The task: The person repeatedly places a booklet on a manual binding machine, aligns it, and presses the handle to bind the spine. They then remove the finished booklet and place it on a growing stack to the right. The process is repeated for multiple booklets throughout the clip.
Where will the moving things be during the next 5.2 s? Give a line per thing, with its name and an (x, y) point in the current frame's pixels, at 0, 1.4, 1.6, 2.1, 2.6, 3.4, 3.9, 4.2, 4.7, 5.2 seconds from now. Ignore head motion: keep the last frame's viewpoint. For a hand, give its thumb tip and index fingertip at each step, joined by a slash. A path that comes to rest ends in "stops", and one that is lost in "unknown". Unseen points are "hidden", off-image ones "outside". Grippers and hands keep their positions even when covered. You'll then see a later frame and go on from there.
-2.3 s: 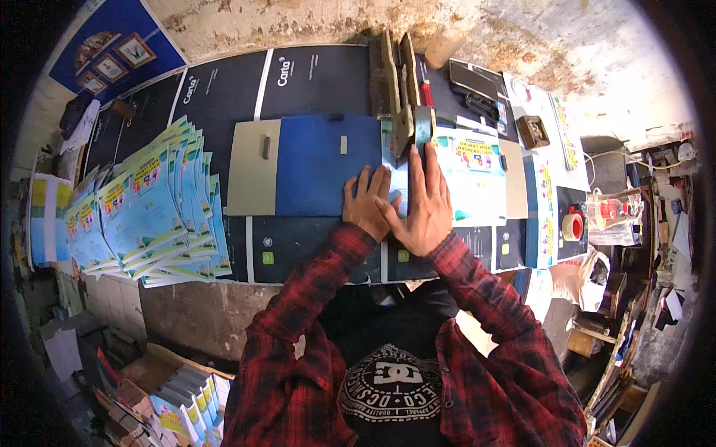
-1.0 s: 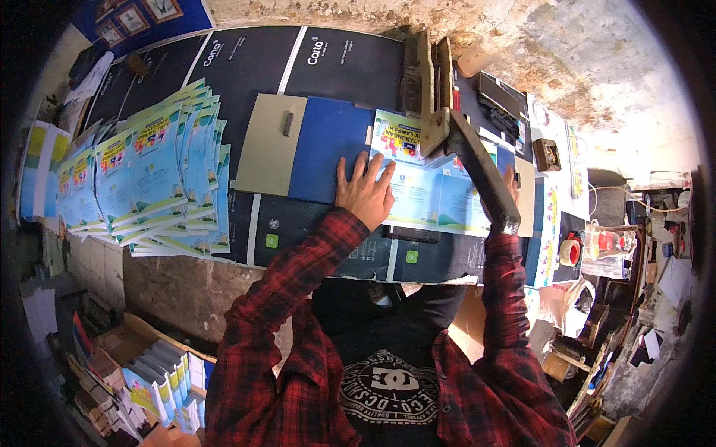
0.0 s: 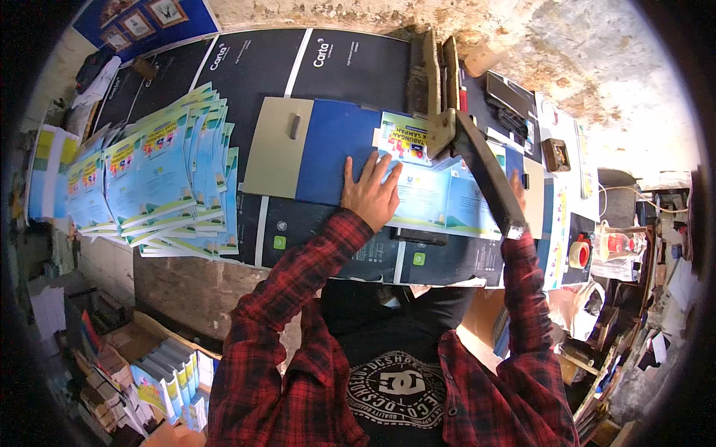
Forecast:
binding machine lever handle: (488, 173) (488, 173) (488, 173) (488, 173) (488, 173) (462, 151) (492, 172) (492, 172) (492, 172) (464, 155)
light blue printed booklet: (450, 181) (450, 191) (424, 177) (443, 179) (420, 177) (416, 170) (416, 175) (399, 172) (373, 167) (390, 168)
left hand: (392, 189)/(398, 165) (371, 152)/(367, 159) (327, 142)/(325, 148) (331, 146)/(323, 153) (400, 198)/(388, 162) (405, 196)/(391, 162) (404, 196)/(392, 161) (391, 194)/(379, 161) (369, 187)/(355, 156) (370, 190)/(355, 158)
right hand: (486, 187)/(503, 166) (450, 209)/(476, 178) (417, 206)/(444, 167) (425, 199)/(453, 163) (422, 194)/(451, 167) (405, 208)/(447, 156) (493, 179)/(497, 169) (469, 178)/(469, 168) (501, 155)/(490, 148) (405, 209)/(446, 158)

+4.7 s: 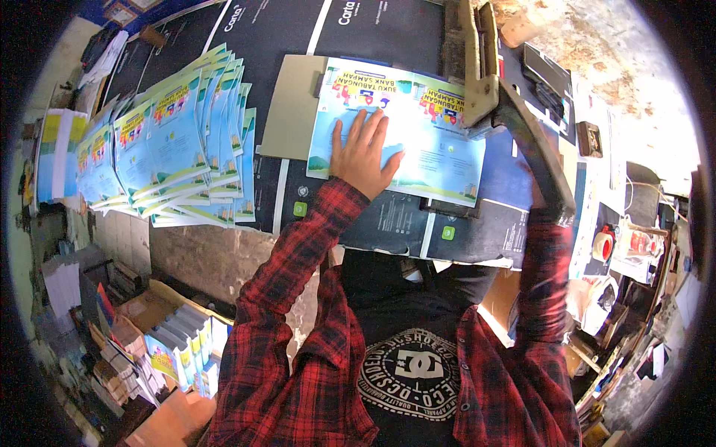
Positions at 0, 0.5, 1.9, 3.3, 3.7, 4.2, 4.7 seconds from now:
binding machine lever handle: (537, 148) (501, 124) (527, 147) stops
light blue printed booklet: (403, 132) (401, 134) (137, 156) (136, 148) stops
light blue printed booklet: (587, 221) (587, 221) (587, 221) (572, 209) (566, 210) (557, 199) (559, 192)
left hand: (393, 154)/(378, 120) (394, 156)/(378, 122) (137, 129)/(119, 130) (216, 242)/(206, 218) (238, 252)/(229, 229) (301, 248)/(300, 222) (505, 305)/(518, 286)
right hand: (536, 128)/(523, 119) (434, 179)/(481, 126) (526, 229)/(539, 214) (591, 206)/(582, 217) (588, 204)/(578, 213) (579, 198)/(572, 207) (572, 189)/(572, 201)

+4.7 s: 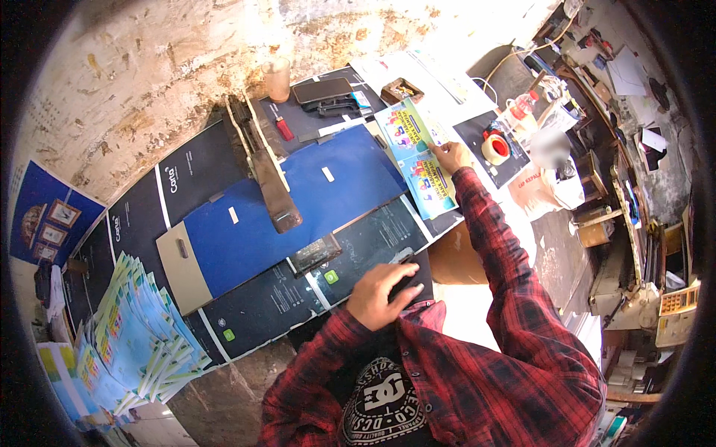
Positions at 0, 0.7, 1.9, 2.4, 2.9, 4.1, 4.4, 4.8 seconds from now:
light blue printed booklet: (420, 159) (421, 254) (330, 195) (325, 189) (317, 190) (338, 193) (332, 192) (327, 189)
left hand: (414, 291)/(412, 268) (365, 273)/(345, 245) (252, 233)/(261, 232) (264, 221)/(272, 220) (263, 220)/(269, 223) (264, 230)/(269, 232) (266, 229)/(271, 229) (285, 230)/(262, 216)
right hand: (427, 145)/(441, 152) (449, 240)/(449, 247) (321, 191)/(327, 166) (324, 189)/(331, 163) (316, 193)/(328, 162) (319, 191)/(332, 156) (310, 195)/(327, 156) (308, 198)/(321, 159)

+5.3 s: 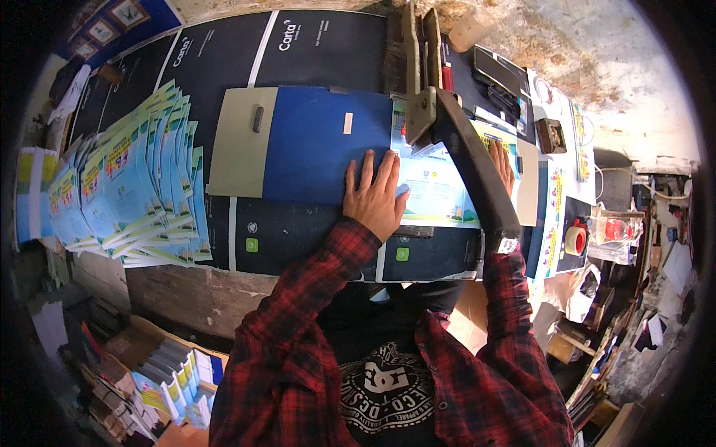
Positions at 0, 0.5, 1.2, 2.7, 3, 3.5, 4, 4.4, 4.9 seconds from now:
binding machine lever handle: (477, 165) (473, 177) (467, 156) (459, 141) (445, 141) (474, 165) stops
light blue printed booklet: (461, 170) (456, 180) (458, 177) (414, 166) (426, 167) (432, 172) (378, 161) stops
left hand: (406, 192)/(396, 157) (405, 192)/(395, 156) (403, 189)/(397, 152) (378, 187)/(368, 154) (381, 187)/(373, 155) (371, 149)/(354, 145) (290, 138)/(291, 144) (304, 138)/(301, 144) (383, 192)/(366, 153)
right hand: (469, 165)/(494, 142) (456, 86)/(483, 33) (478, 140)/(479, 105) (429, 152)/(475, 77) (390, 209)/(427, 148) (460, 192)/(485, 162) (412, 184)/(423, 148) (430, 185)/(438, 150) (419, 180)/(444, 149)

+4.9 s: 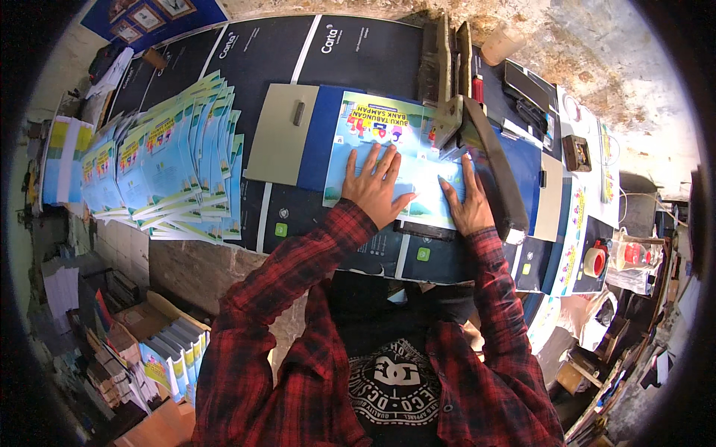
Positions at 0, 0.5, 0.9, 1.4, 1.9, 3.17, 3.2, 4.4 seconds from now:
binding machine lever handle: (494, 165) (478, 153) (479, 150) (497, 169) stops
light blue printed booklet: (412, 162) (409, 164) (418, 162) (414, 160) (387, 155) (377, 165) (370, 163) (159, 143)
left hand: (410, 192)/(398, 155) (412, 193)/(392, 157) (420, 201)/(394, 157) (413, 196)/(391, 154) (387, 189)/(361, 146) (301, 131)/(293, 132) (289, 129)/(284, 129) (174, 175)/(162, 158)
right hand: (446, 185)/(472, 158) (435, 147)/(486, 76) (427, 193)/(465, 130) (484, 186)/(501, 170) (479, 177)/(474, 166) (460, 193)/(471, 174) (465, 196)/(475, 175) (552, 240)/(573, 245)

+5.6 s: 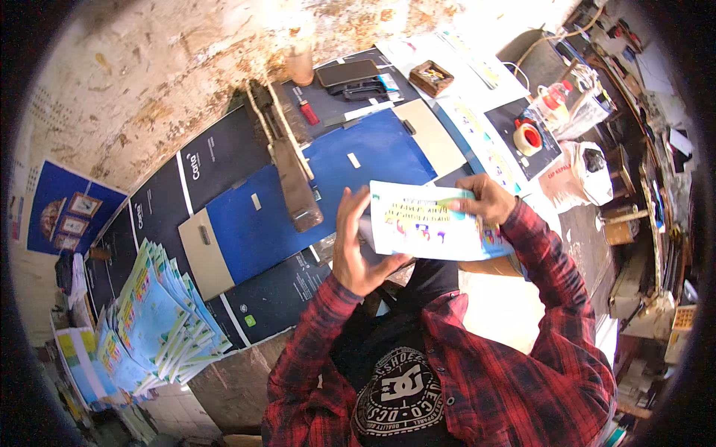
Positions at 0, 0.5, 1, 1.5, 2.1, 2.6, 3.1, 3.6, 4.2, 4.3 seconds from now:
light blue printed booklet: (442, 223) (385, 226) (365, 208) (338, 211) (361, 182) (360, 181) (349, 182) (350, 182) (362, 177) (364, 176)
left hand: (407, 254)/(364, 200) (346, 256)/(337, 250) (295, 216)/(304, 217) (277, 243)/(282, 238) (286, 215)/(291, 211) (281, 204)/(283, 203) (272, 205)/(277, 206) (275, 204)/(279, 204) (297, 194)/(298, 196) (296, 195)/(297, 197)
right hand: (453, 203)/(455, 203) (378, 200)/(391, 195) (346, 173)/(352, 146) (357, 202)/(369, 169) (372, 169)/(389, 140) (364, 167)/(382, 137) (351, 173)/(373, 139) (349, 171)/(368, 140) (367, 164)/(383, 134) (365, 165)/(382, 135)

